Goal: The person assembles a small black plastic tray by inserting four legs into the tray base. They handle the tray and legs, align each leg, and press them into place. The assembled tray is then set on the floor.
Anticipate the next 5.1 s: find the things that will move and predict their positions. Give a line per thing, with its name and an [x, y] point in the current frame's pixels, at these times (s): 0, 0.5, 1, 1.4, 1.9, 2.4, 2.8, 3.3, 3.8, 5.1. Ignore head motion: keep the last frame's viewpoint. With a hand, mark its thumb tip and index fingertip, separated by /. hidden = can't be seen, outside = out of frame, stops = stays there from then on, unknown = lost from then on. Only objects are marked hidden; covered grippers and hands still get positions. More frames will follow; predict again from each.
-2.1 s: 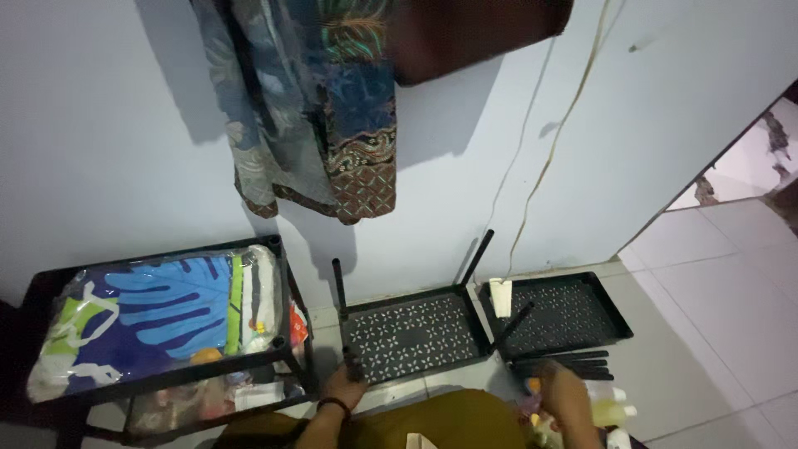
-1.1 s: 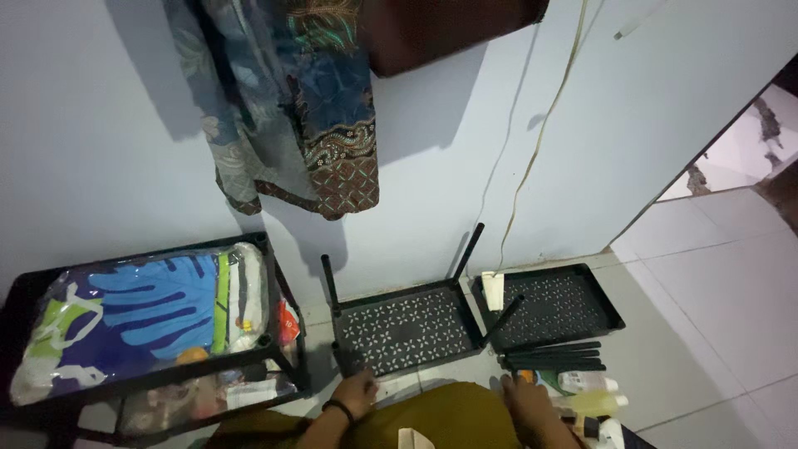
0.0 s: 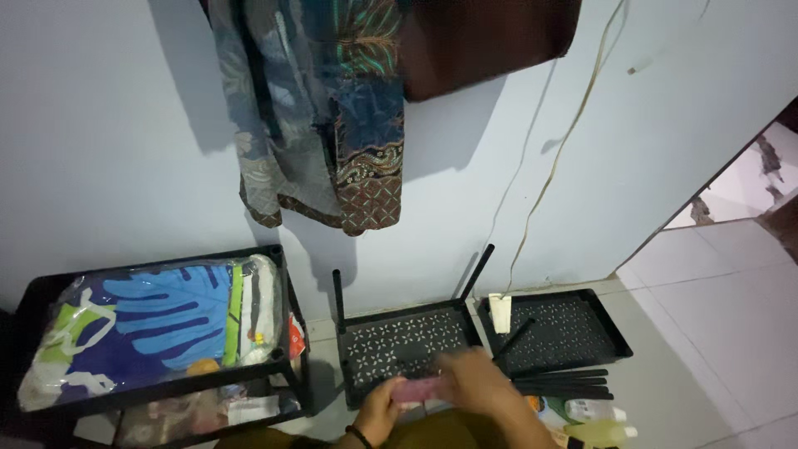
pink spray bottle: [416, 390] [437, 339] [448, 305] [447, 303] [446, 307] [448, 303] stops
yellow bottle with white cap: [601, 433] [601, 433] [601, 433] [601, 433] [601, 433] [601, 433] [601, 433] [601, 433] [611, 429] [570, 403]
left hand: [402, 403]/[403, 380] [394, 408]/[390, 377] [386, 418]/[380, 399] [385, 416]/[380, 394] [380, 411]/[381, 396] [381, 409]/[382, 399] [381, 394]/[385, 387] [369, 345]/[373, 328] [345, 352]/[352, 336] [353, 346]/[356, 335]
right hand: [441, 393]/[437, 365] [448, 333]/[451, 321] [443, 312]/[455, 288] [447, 301]/[451, 288] [446, 302]/[451, 282] [449, 297]/[453, 283] [503, 380]/[504, 378] [549, 432]/[560, 423] [556, 444]/[562, 429] [569, 415]/[572, 386]

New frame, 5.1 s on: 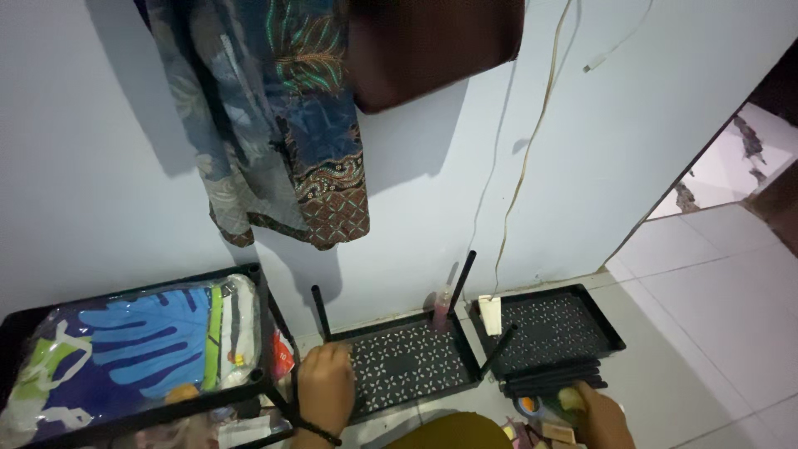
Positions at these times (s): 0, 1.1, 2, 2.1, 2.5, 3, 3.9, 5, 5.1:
yellow bottle with white cap: [572, 400] [395, 369] [420, 321] [419, 321] [421, 319] stops
clear bottle with white label: [591, 402] [591, 402] [591, 402] [591, 402] [591, 402] [591, 402] [587, 400] [605, 383] [580, 371]
left hand: [342, 358]/[345, 348] [381, 371]/[377, 367] [393, 423]/[384, 406] [394, 422]/[385, 404] [394, 421]/[389, 405] [391, 419]/[389, 401] [385, 414]/[385, 399] [391, 414]/[390, 401] [400, 404]/[400, 390]
right hand: [571, 413]/[572, 383] [430, 377]/[428, 362] [429, 314]/[420, 307] [427, 312]/[419, 306] [428, 309]/[419, 302] [428, 308]/[421, 294] [588, 389]/[616, 395] [602, 375]/[601, 372] [577, 388]/[580, 367]

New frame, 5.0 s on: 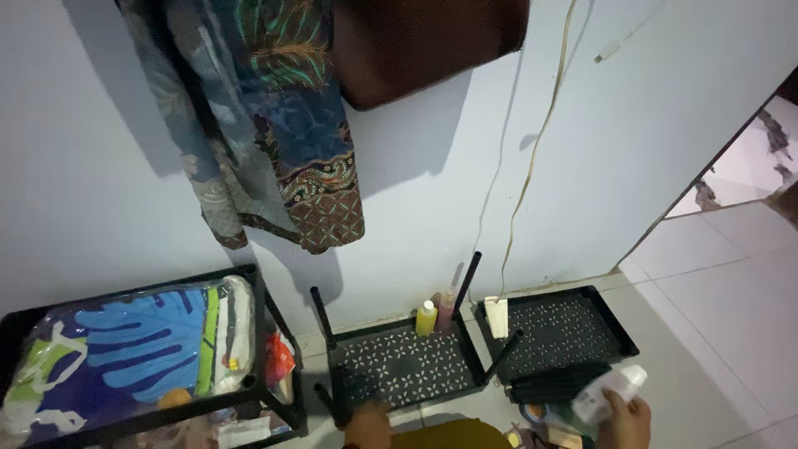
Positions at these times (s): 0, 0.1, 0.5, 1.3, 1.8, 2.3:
clear bottle with white label: [608, 393] [583, 380] [427, 380] [397, 326] stops
left hand: [388, 418]/[388, 404] [397, 408]/[398, 394] [423, 404]/[415, 379] [389, 431]/[389, 409] [392, 436]/[392, 407] [395, 440]/[392, 408]
right hand: [606, 384]/[605, 381] [579, 397]/[583, 376] [430, 390]/[439, 355] [408, 324]/[400, 310] [405, 324]/[397, 312] [408, 321]/[397, 305]

